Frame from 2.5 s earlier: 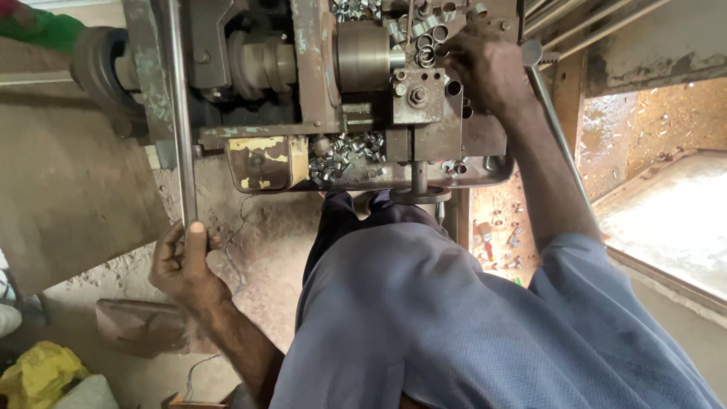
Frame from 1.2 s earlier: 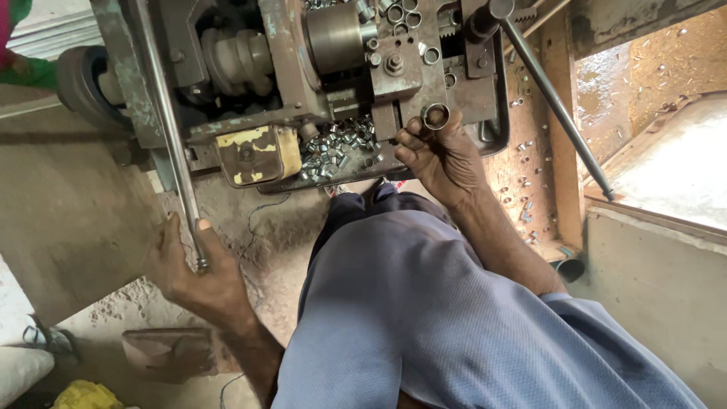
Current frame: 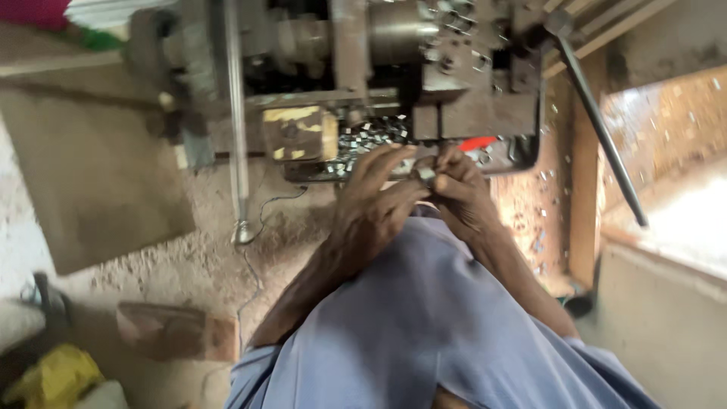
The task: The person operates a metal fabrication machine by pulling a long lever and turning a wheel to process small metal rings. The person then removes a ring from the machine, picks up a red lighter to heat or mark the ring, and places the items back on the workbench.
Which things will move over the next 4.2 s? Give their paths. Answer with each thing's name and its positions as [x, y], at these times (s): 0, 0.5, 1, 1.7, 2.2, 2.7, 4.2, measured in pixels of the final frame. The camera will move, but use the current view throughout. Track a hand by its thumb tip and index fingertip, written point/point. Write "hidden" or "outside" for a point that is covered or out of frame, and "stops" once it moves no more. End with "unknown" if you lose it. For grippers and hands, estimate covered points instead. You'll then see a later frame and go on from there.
small metal ring: [425, 174] [432, 164] [428, 149] [361, 168] [358, 172] [355, 166] [422, 135]
red lighter-like tool: [476, 143] [476, 143] [476, 143] [476, 143] [475, 105] hidden [465, 125]
left hand: [413, 191]/[422, 178] [422, 180]/[419, 169] [418, 173]/[404, 149] [374, 180]/[359, 154] [355, 176]/[348, 159] [349, 176]/[340, 152] [415, 144]/[418, 118]
right hand: [436, 181]/[437, 171] [435, 178]/[427, 149] [432, 155]/[420, 135] [453, 126]/[449, 157] [462, 112]/[458, 120] [481, 127]/[475, 140] [458, 162]/[475, 138]

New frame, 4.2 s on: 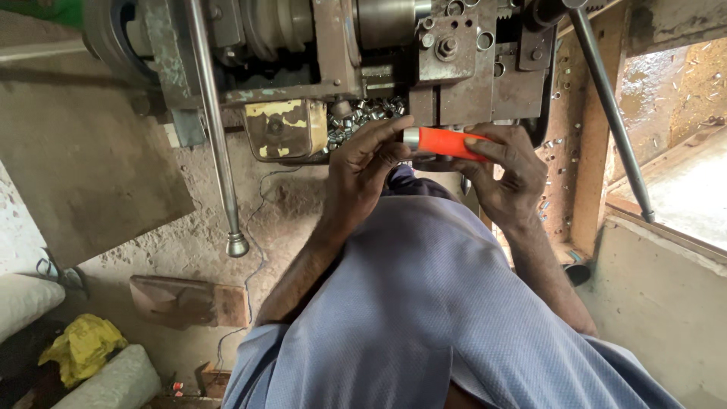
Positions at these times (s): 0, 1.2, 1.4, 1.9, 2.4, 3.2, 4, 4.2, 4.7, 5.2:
long steel lever with knob: [210, 102] [210, 102] [210, 102] [210, 102] [210, 102] [210, 102] [210, 102] [214, 69] [213, 59] [209, 63]
small metal ring: [410, 137] [409, 167] [410, 183] [414, 198] [427, 202] [392, 136] stops
red lighter-like tool: [452, 143] [453, 176] [453, 191] [454, 204] [463, 208] [501, 149] [476, 118] stops
left hand: [403, 148]/[407, 117] [409, 177]/[413, 153] [417, 201]/[414, 168] [422, 211]/[419, 186] [431, 209]/[430, 192] [398, 148]/[373, 122] [169, 227]/[177, 205] [232, 197]/[221, 178] [256, 177]/[244, 169] [253, 178]/[241, 170]
right hand: [451, 164]/[470, 141] [453, 185]/[462, 166] [447, 204]/[448, 176] [435, 216]/[440, 190] [448, 222]/[454, 191] [498, 147]/[502, 145] [506, 71]/[502, 48] [506, 68]/[502, 51] [508, 56]/[522, 20] [489, 16]/outside

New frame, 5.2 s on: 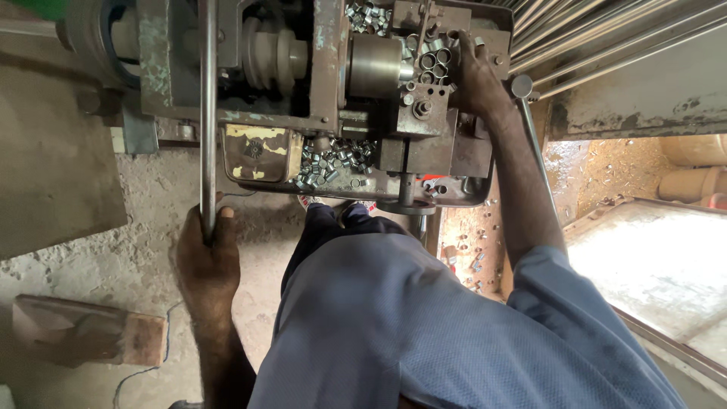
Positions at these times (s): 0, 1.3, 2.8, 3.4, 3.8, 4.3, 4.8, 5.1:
long steel lever with knob: [208, 97] [218, 85] [224, 78] [230, 78] [234, 81] [233, 93] [210, 99] [193, 97]
left hand: [228, 210]/[216, 200] [236, 211]/[228, 202] [236, 218]/[232, 206] [236, 217]/[227, 205] [236, 217]/[230, 206] [235, 220]/[229, 210] [233, 214]/[222, 214] [241, 215]/[226, 208]
right hand: [451, 96]/[463, 26] [429, 73]/[413, 61] [454, 74]/[469, 65] [452, 78]/[464, 68] [466, 120]/[472, 108] [515, 133]/[490, 123] [359, 183]/[355, 169] [354, 166]/[356, 125]

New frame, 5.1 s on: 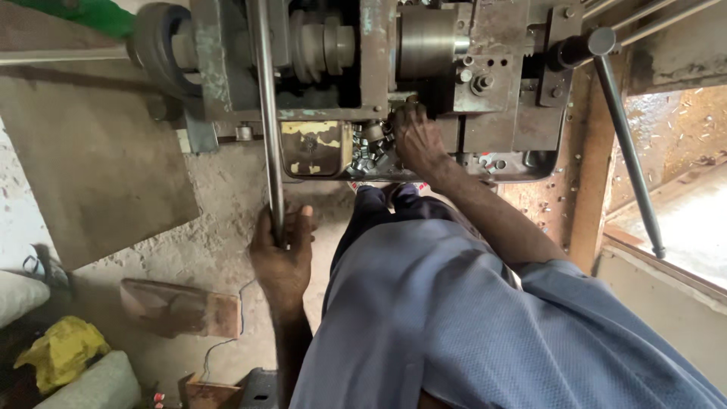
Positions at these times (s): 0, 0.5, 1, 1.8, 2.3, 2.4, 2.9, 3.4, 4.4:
long steel lever with knob: [267, 97] [232, 82] [233, 70] [237, 61] [217, 125] [210, 136] [208, 159] [214, 157] [527, 128]
dark feed lever with round hub: [628, 153] [628, 153] [628, 153] [628, 153] [628, 153] [628, 153] [628, 153] [628, 153] [562, 155]
left hand: [304, 209]/[288, 203] [286, 212]/[263, 186] [276, 219]/[267, 187] [276, 211]/[280, 169] [265, 226]/[270, 180] [258, 233]/[252, 196] [250, 235]/[241, 206] [257, 235]/[249, 205] [336, 206]/[349, 216]
right hand: [400, 150]/[402, 108] [387, 127]/[387, 101] [393, 110]/[388, 91] [376, 188]/[375, 163] [398, 285]/[399, 268] [394, 289]/[396, 270] [392, 293]/[400, 278] [414, 291]/[415, 289] [544, 167]/[566, 166]

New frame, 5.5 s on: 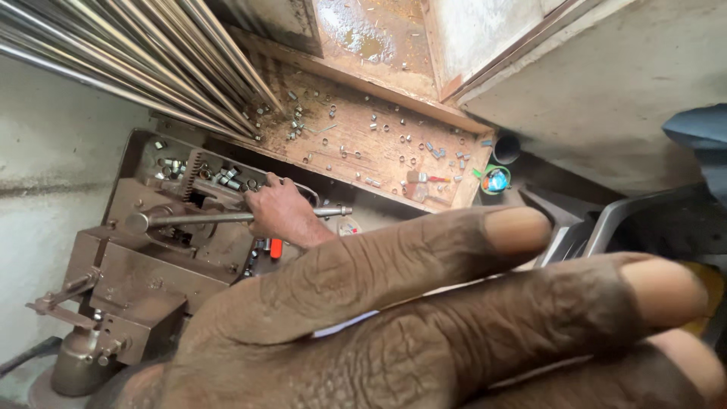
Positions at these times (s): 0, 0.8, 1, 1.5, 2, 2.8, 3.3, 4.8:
dark feed lever with round hub: [241, 217] [280, 231] [322, 223] [330, 233] [301, 222] [148, 270] [113, 253] [113, 253]
metal handwheel: [292, 308] [292, 308] [292, 308] [292, 308] [292, 308] [292, 308] [292, 308] [263, 273]
left hand: [510, 399]/[505, 287] [198, 392]/[203, 385] outside outside outside outside outside outside
right hand: [259, 224]/[264, 207] [305, 230]/[307, 209] [356, 223]/[380, 214] [363, 231]/[385, 223] [319, 225]/[349, 212] [259, 329]/[271, 303] [266, 344]/[271, 320] [269, 294]/[267, 276]

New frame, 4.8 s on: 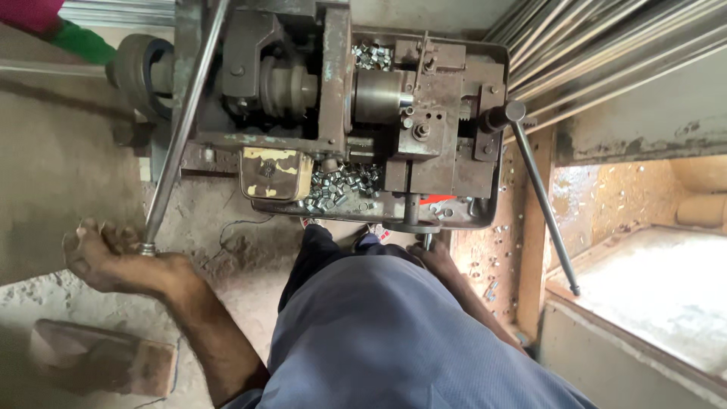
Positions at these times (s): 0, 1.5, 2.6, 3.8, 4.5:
long steel lever with knob: [189, 114] [280, 25] [214, 87] [212, 82] [215, 79]
metal handwheel: [412, 227] [424, 243] [428, 240] stops
left hand: [87, 234]/[81, 231] [121, 204]/[100, 192] [30, 222]/[43, 219] [17, 235]/[39, 214] [17, 231]/[36, 211]
right hand: [412, 247]/[417, 236] [398, 231]/[404, 234] [441, 254]/[433, 263] [470, 234]/[438, 253] [475, 235]/[444, 259]

